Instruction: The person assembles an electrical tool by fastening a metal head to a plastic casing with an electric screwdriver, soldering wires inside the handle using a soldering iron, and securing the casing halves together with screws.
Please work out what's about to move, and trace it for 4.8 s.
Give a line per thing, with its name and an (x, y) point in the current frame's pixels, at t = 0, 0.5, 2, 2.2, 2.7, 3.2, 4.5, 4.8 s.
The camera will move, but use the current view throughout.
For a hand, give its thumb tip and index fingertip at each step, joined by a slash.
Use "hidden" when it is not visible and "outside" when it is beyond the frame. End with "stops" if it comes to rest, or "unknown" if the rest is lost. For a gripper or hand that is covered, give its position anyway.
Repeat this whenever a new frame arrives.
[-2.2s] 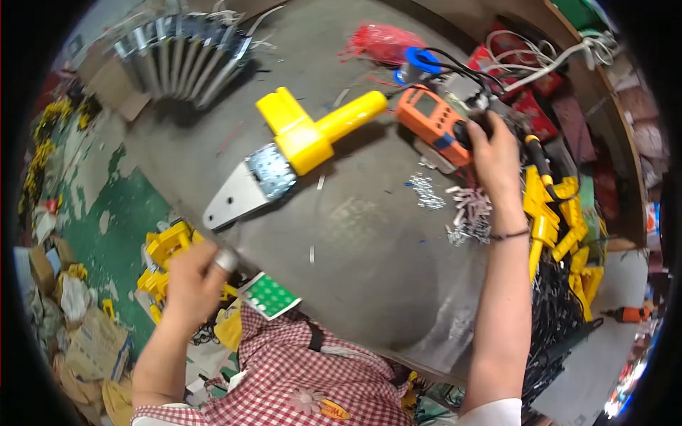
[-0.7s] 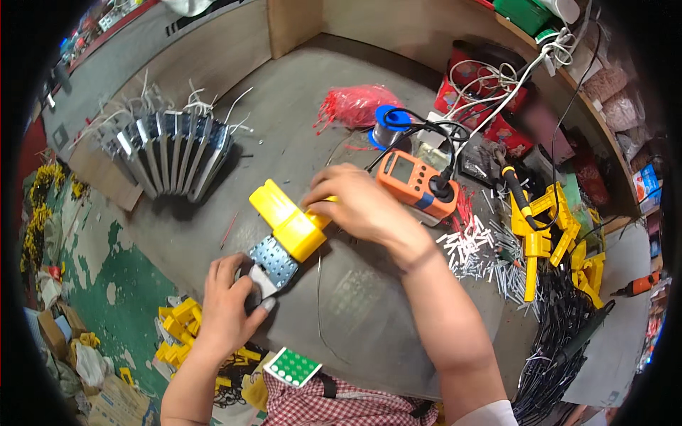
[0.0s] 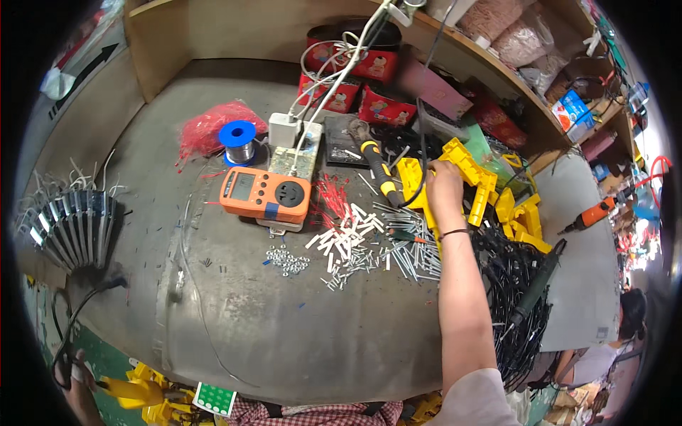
metal heating head with perforated guard: (107, 232) (107, 232) (177, 289) (304, 371) (302, 367) (339, 368) (350, 377) (350, 377)
black ring gasket: hidden hidden (396, 347) (388, 347) (381, 371) (362, 371) hidden hidden
yellow plastic casing half: (420, 192) (420, 192) (420, 192) (420, 192) (420, 192) (446, 212) (325, 321) (349, 339)
long silver screw: hidden hidden hidden hidden hidden hidden (357, 326) (364, 342)
left hand: (75, 365)/(71, 345) (144, 406)/(139, 396) (161, 330)/(148, 319) (280, 394)/(286, 368) (352, 377)/(363, 358) (360, 384)/(374, 348) (315, 351)/(305, 308) (339, 373)/(332, 326)
right hand: (428, 175)/(426, 170) (390, 180)/(392, 167) (401, 364)/(398, 346) (394, 364)/(394, 340) (387, 390)/(401, 339) (446, 243)/(460, 228) (384, 342)/(374, 324) (385, 359)/(374, 346)

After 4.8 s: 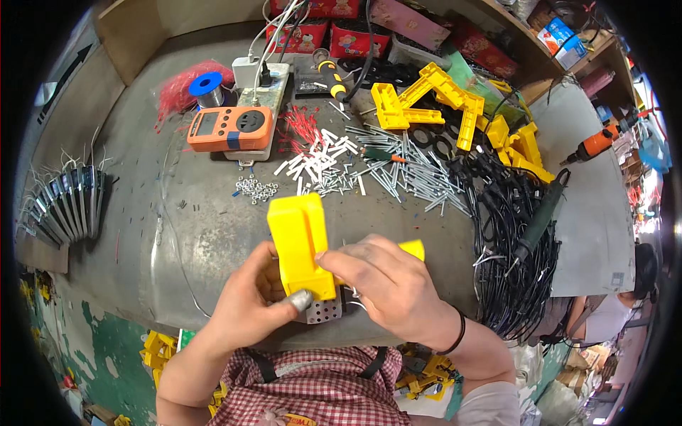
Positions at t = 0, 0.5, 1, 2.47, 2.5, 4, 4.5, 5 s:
metal heating head with perforated guard: (320, 309) (320, 309) (320, 309) (284, 303) (285, 304) (292, 299) (285, 301) (293, 289)
yellow plastic casing half: (307, 253) (315, 260) (367, 262) (351, 291) (351, 291) (350, 287) (351, 288) (354, 276)
dark green electric screwdriver: (540, 218) (540, 218) (540, 218) (468, 285) (468, 287) (459, 289) (465, 287) (481, 288)
long silver screw: (323, 256) (324, 267) (325, 278) hidden hidden hidden hidden hidden
long silver screw: hidden (385, 262) (337, 316) hidden hidden hidden hidden hidden
left hand: (306, 299)/(297, 246) (328, 306)/(305, 260) (356, 324)/(332, 243) (322, 338)/(323, 282) (321, 338)/(322, 281) (306, 300)/(299, 290) (305, 306)/(313, 294) (326, 306)/(313, 278)
right hand: (353, 280)/(331, 257) (390, 268)/(405, 248) (423, 290)/(403, 258) (508, 268)/(497, 250) (508, 271)/(497, 252) (498, 279)/(490, 254) (503, 276)/(494, 251) (518, 275)/(509, 249)

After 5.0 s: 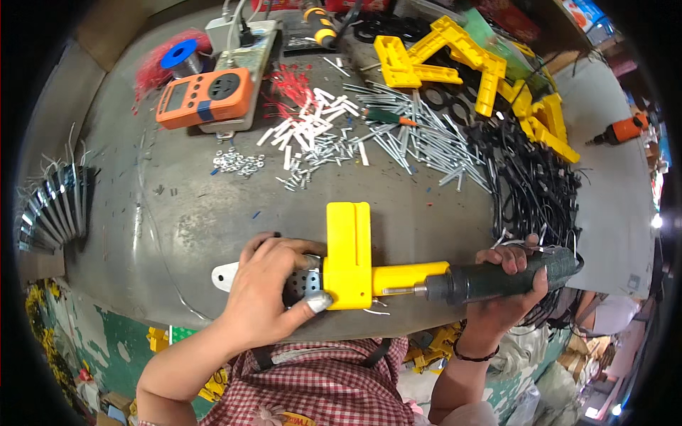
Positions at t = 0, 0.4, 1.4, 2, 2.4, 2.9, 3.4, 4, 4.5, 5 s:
metal heating head with perforated guard: (282, 281) (280, 281) (284, 279) (279, 282) (287, 281) (272, 277) (272, 277) (273, 268) (270, 270) (267, 269)
yellow plastic casing half: (353, 266) (349, 265) (352, 267) (349, 264) (358, 261) (350, 261) (350, 261) (343, 260) (346, 261) (340, 258)
dark green electric screwdriver: (499, 278) (466, 300) (462, 301) (496, 297) (484, 298) stops
small metal nut: hidden hidden hidden hidden hidden hidden (239, 188) (303, 299) hidden hidden
left hand: (320, 300)/(305, 268) (321, 302)/(304, 263) (318, 305)/(306, 248) (306, 312)/(327, 270) (312, 298)/(320, 243) (225, 191)/(233, 178) (224, 209)/(234, 198) (288, 307)/(286, 301) (299, 302)/(290, 294) (300, 305)/(296, 296)
right hand: (544, 272)/(535, 238) (515, 294)/(502, 250) (511, 292)/(497, 251) (534, 295)/(530, 260) (527, 296)/(521, 265) (522, 293)/(516, 260) (522, 291)/(514, 259) (520, 289)/(512, 262) (524, 294)/(516, 265) (519, 291)/(512, 268)

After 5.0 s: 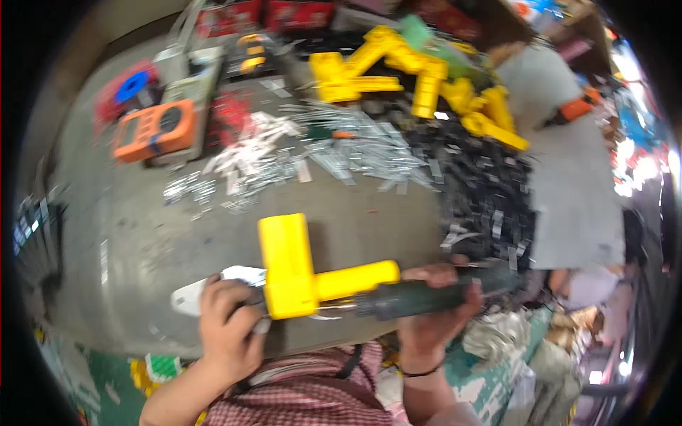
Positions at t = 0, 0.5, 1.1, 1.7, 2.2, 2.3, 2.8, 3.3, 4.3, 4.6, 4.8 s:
metal heating head with perforated guard: (226, 292) (223, 286) (205, 309) (201, 321) stops
yellow plastic casing half: (293, 275) (283, 271) (289, 293) (270, 333) stops
dark green electric screwdriver: (437, 295) (542, 214) (535, 200) stops
black power cord: hidden hidden (528, 217) (395, 229) (381, 243) (377, 241) (370, 241) (368, 240) (390, 242) (378, 248) (369, 267)
white insulating sleeve: hidden hidden hidden (234, 173) (215, 239) (250, 267) (243, 280) (260, 284) (310, 260) (299, 287) (279, 330)
left hand: (263, 324)/(257, 315) (226, 320)/(223, 290) (335, 362)/(338, 314) (233, 189)/(229, 164) (229, 243)/(221, 212) (239, 274)/(224, 240) (240, 288)/(219, 244) (260, 295)/(235, 248) (291, 187)/(300, 177) (284, 201)/(297, 179) (276, 207)/(296, 183)
right hand: (476, 283)/(465, 263) (542, 187)/(537, 194) (541, 247)/(527, 214) (307, 243)/(308, 221) (300, 277)/(295, 263) (289, 279)/(286, 262) (280, 287)/(279, 271) (294, 291)/(294, 276) (325, 259)/(315, 257) (312, 270)/(302, 267) (290, 311)/(276, 295)

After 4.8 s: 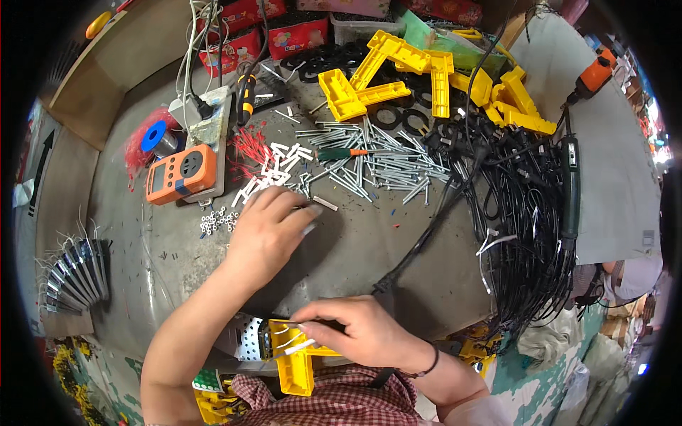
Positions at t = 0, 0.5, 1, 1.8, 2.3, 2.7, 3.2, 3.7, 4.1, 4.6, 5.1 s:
black power cord: (386, 283) (404, 276) (395, 275) (387, 268) (391, 273) (398, 274) (407, 271) (406, 272) (417, 261) (390, 260) (406, 278)
white insulating sleeve: (299, 346) (308, 305) (304, 314) (311, 304) (316, 297) hidden hidden hidden hidden hidden hidden
white insulating sleeve: hidden (275, 262) (259, 289) (288, 303) (317, 293) hidden hidden hidden hidden hidden hidden
red indicator light wire: hidden hidden hidden hidden hidden hidden (238, 171) (236, 175) (293, 251) (293, 287) (300, 306)
left hand: (297, 232)/(311, 209) (272, 270)/(268, 253) (267, 296)/(259, 285) (279, 312)/(274, 293) (266, 307)/(273, 291) (220, 220)/(224, 211) (226, 198)/(226, 178) (222, 200)/(228, 186) (283, 267)/(279, 254) (287, 303)/(281, 274) (284, 322)/(274, 304)
right hand: (308, 329)/(297, 315) (314, 288)/(313, 277) (307, 296)/(314, 290) (304, 294)/(300, 267) (306, 310)/(301, 279) (310, 281)/(314, 285) (315, 271)/(313, 277) (317, 266)/(318, 275) (299, 262)/(296, 235) (298, 288)/(296, 274) (320, 309)/(311, 299)

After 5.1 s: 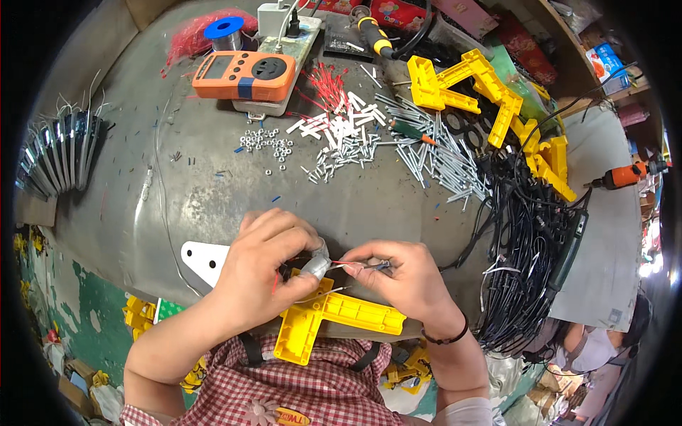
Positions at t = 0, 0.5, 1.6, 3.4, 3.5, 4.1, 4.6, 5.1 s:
metal heating head with perforated guard: (218, 266) (218, 266) (218, 266) (250, 258) (245, 260) (254, 265) (222, 259) (225, 259)
yellow plastic casing half: (309, 313) (309, 313) (309, 313) (322, 280) stops
black power cord: (452, 266) (449, 259) (446, 262) (460, 251) (461, 247) (445, 259) (435, 260) (433, 261)
red indicator light wire: (336, 262) (295, 292) (286, 292) (302, 209) (295, 206) (299, 224) stops
left hand: (311, 274)/(311, 250) (319, 277)/(324, 256) (312, 278)/(313, 237) (293, 274)/(288, 217) (271, 269)/(288, 240) (240, 261)/(248, 249) (300, 282)/(315, 268) (319, 291)/(327, 274)
right hand: (354, 272)/(345, 258) (348, 272)/(349, 266) (337, 260)/(341, 252) (332, 218)/(334, 218) (330, 216)/(331, 211) (346, 269)/(349, 247) (349, 275)/(353, 265) (346, 284)/(351, 272)

